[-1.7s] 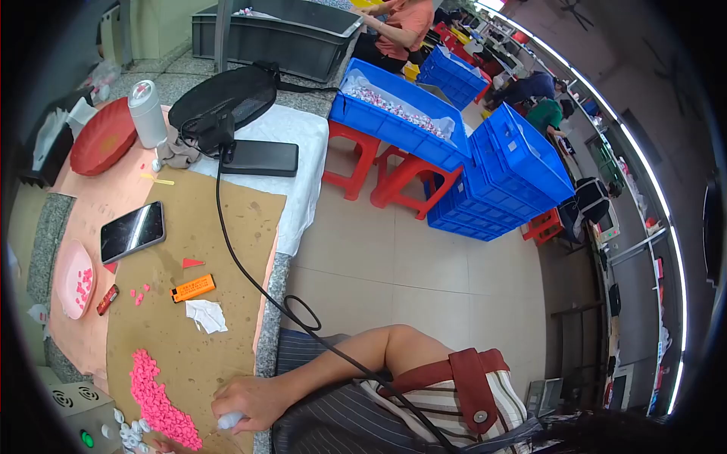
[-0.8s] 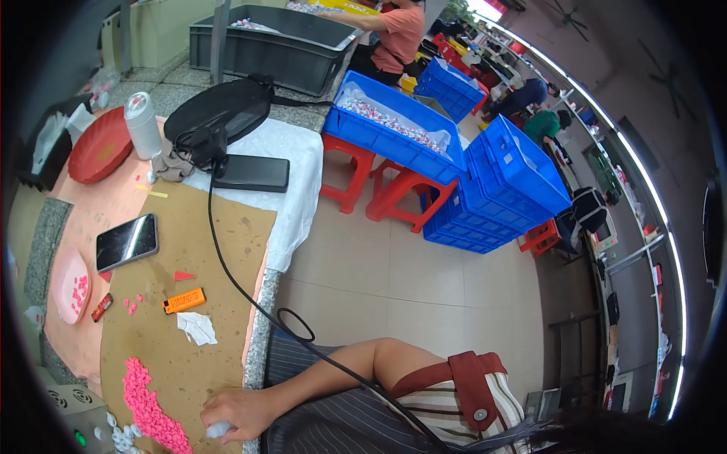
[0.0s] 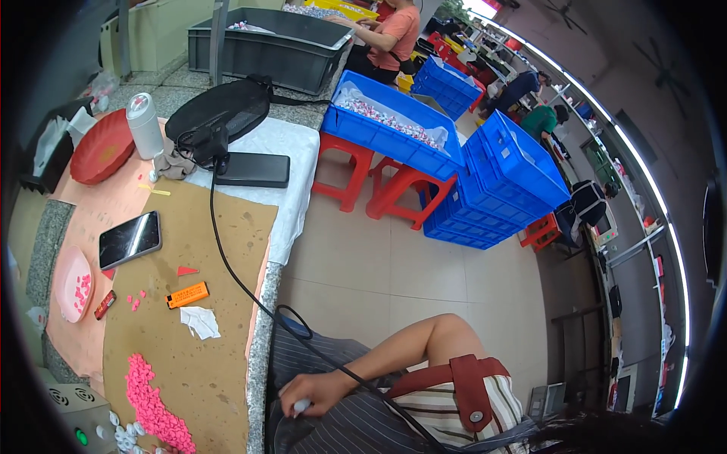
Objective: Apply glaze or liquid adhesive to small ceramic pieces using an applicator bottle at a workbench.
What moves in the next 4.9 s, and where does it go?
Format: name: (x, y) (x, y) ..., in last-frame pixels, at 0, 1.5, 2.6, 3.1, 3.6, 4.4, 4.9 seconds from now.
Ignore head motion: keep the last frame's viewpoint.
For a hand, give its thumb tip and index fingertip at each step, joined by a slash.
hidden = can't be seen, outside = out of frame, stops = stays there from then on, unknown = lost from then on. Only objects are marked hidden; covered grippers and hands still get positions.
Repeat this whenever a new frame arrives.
translucent glue applicator bottle: (301, 405) (344, 247) (386, 188) (313, 394) (213, 426) (202, 405) (204, 406)
small white ceramic piece: hidden (168, 449) (170, 448) (169, 449) (196, 447) (205, 442) (210, 438)
left hand: (158, 450)/(148, 448) (174, 446)/(156, 449) (172, 447)/(162, 449) (180, 448)/(162, 442) (207, 448)/(191, 442) (222, 447)/(206, 446) (220, 440)/(206, 439)
right hand: (299, 415)/(295, 415) (339, 264)/(325, 250) (379, 202)/(374, 159) (321, 402)/(310, 401) (229, 440)/(209, 430) (211, 418)/(193, 407) (212, 416)/(201, 407)

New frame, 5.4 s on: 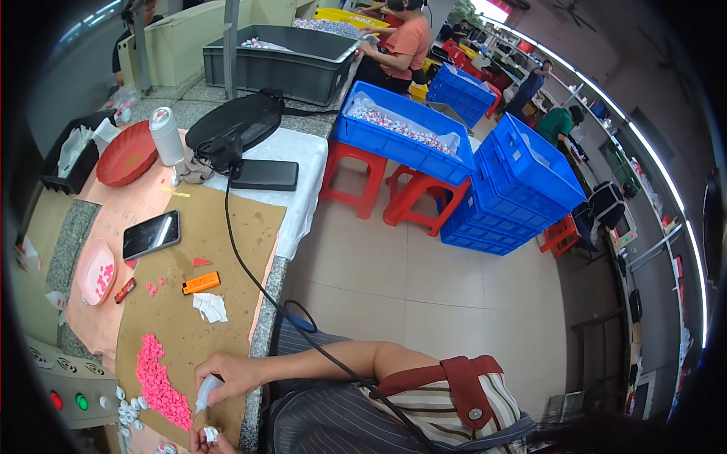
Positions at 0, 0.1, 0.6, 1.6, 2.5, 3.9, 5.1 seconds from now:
translucent glue applicator bottle: (208, 390) (203, 391) (204, 419) (215, 373) (225, 408) (227, 400) (222, 391)
small white ceramic piece: (210, 434) (209, 450) (236, 433) (204, 428) (214, 428) (216, 427) (206, 421)
left hand: (212, 440)/(203, 441) (202, 447)/(201, 448) (235, 443)/(210, 422) (215, 428)/(199, 424) (224, 428)/(205, 424) (226, 427)/(207, 424) (215, 426)/(198, 416)
right hand: (213, 406)/(203, 396) (207, 404)/(199, 395) (211, 424)/(203, 418) (219, 377)/(208, 368) (229, 423)/(217, 403) (228, 412)/(221, 396) (208, 402)/(204, 400)

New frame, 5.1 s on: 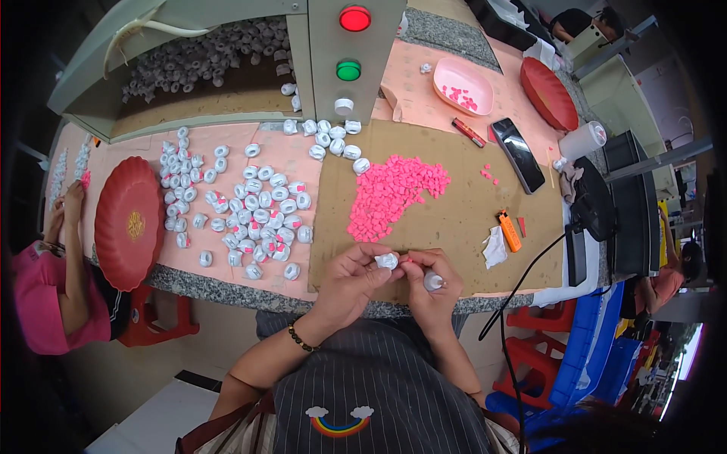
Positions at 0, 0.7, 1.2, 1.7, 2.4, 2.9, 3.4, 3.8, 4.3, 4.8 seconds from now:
translucent glue applicator bottle: (433, 280) (428, 278) (425, 284) (418, 298) (416, 299) (406, 271) (385, 255) (404, 249) (444, 268) (427, 289)
small white ceramic piece: (386, 261) (384, 266) (387, 277) (379, 277) (376, 280) hidden hidden hidden hidden hidden
small white ceramic piece: (361, 166) (361, 166) (361, 166) (361, 166) (361, 166) (361, 166) (363, 170) (359, 232) (379, 253) (367, 256)
tiny pink decorative piece: (404, 259) (393, 269) (390, 281) (383, 283) (381, 285) hidden hidden hidden hidden hidden
left hand: (384, 272)/(389, 250) (382, 272)/(387, 254) (380, 279)/(390, 266) (376, 284)/(387, 268) (375, 287)/(386, 273) (312, 187)/(316, 175) (352, 177)/(365, 168) (357, 240)/(364, 222) (382, 260)/(384, 246) (369, 267)/(368, 244)
right hand: (408, 260)/(412, 257) (398, 268)/(400, 264) (393, 279)/(395, 272) (388, 281)/(390, 275) (387, 284)/(387, 279) (385, 284)/(393, 259) (366, 269)/(370, 247) (397, 255)/(396, 245) (441, 273)/(441, 258) (411, 293)/(427, 277)

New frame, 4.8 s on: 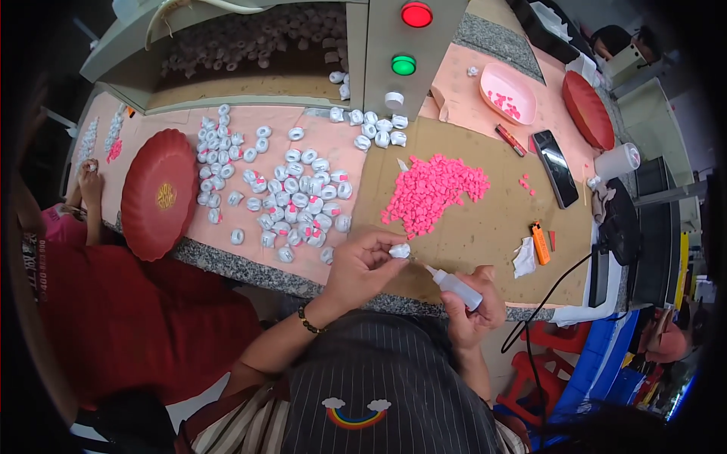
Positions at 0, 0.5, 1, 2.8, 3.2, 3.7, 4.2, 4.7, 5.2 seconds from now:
translucent glue applicator bottle: (458, 289) (452, 289) (452, 290) (444, 284) (441, 289) (443, 270) (441, 268) (478, 263) (463, 295)
small white ceramic piece: (400, 251) (401, 253) (401, 254) (408, 262) (407, 265) hidden hidden hidden hidden
small white ceramic piece: (362, 142) (362, 142) (362, 142) (362, 142) (362, 142) (362, 142) (365, 143) (390, 199) (402, 255)
left hand: (401, 262)/(404, 238) (401, 263)/(405, 241) (401, 263)/(406, 243) (405, 271)/(415, 253) (404, 271)/(417, 257) (377, 244)/(386, 233) (354, 154)/(357, 142) (387, 212)/(399, 183) (404, 264)/(403, 245)
right hand: (442, 292)/(458, 278) (434, 291)/(452, 278) (434, 291)/(453, 278) (420, 266)/(420, 262) (419, 269)/(421, 266) (418, 262)/(425, 253) (423, 261)/(433, 245) (465, 270)/(470, 253) (446, 294)/(466, 280)

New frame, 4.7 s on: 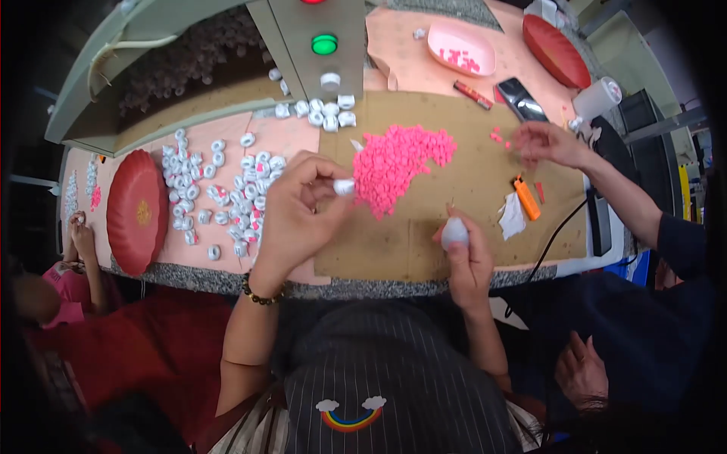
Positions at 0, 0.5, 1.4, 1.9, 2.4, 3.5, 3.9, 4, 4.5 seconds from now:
translucent glue applicator bottle: (454, 234) (440, 270) (436, 268) (454, 247) (402, 233) (415, 263) (413, 254) (407, 251) (411, 229)
small white ceramic piece: (343, 186) (373, 240) (377, 241) (365, 238) (347, 231) (374, 248) hidden hidden hidden
left hand: (346, 200)/(351, 168) (378, 249)/(373, 229) (380, 250)/(380, 233) (371, 248)/(367, 227) (353, 240)/(348, 221) (374, 254)/(383, 238) (335, 190)/(336, 176) (299, 163)/(299, 149) (287, 122)/(287, 111)
right hand: (442, 243)/(444, 225) (423, 272)/(440, 253) (420, 269)/(435, 254) (431, 244)/(447, 232) (395, 220)/(396, 216) (386, 246)/(387, 244) (389, 247)/(392, 236) (387, 248)/(391, 232) (398, 236)/(400, 217)

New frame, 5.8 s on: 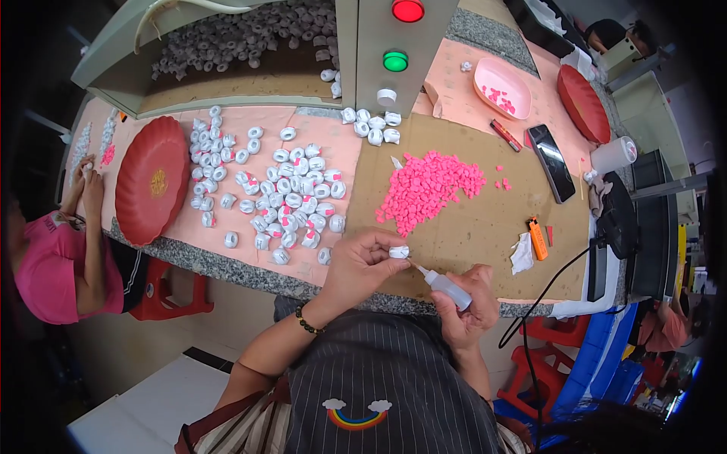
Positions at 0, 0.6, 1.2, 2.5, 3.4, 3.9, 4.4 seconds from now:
translucent glue applicator bottle: (449, 291) (470, 272) (432, 231) (449, 280) (417, 271) (391, 232) (442, 249)
small white ceramic piece: (399, 252) (394, 249) (381, 235) (412, 262) hidden hidden hidden
small white ceramic piece: (348, 116) (348, 116) (348, 116) (348, 116) (348, 116) (341, 114) (397, 248)
left hand: (402, 262)/(403, 242) (398, 259)/(399, 238) (386, 244)/(385, 223) (411, 268)/(420, 255) (338, 127)/(342, 118) (334, 124)/(339, 115) (394, 255)/(399, 238)
right hand: (433, 292)/(450, 277) (456, 277)/(467, 266) (436, 228)/(438, 220) (423, 264)/(424, 260) (402, 276)/(407, 258) (381, 238)/(377, 223) (435, 253)/(432, 233)

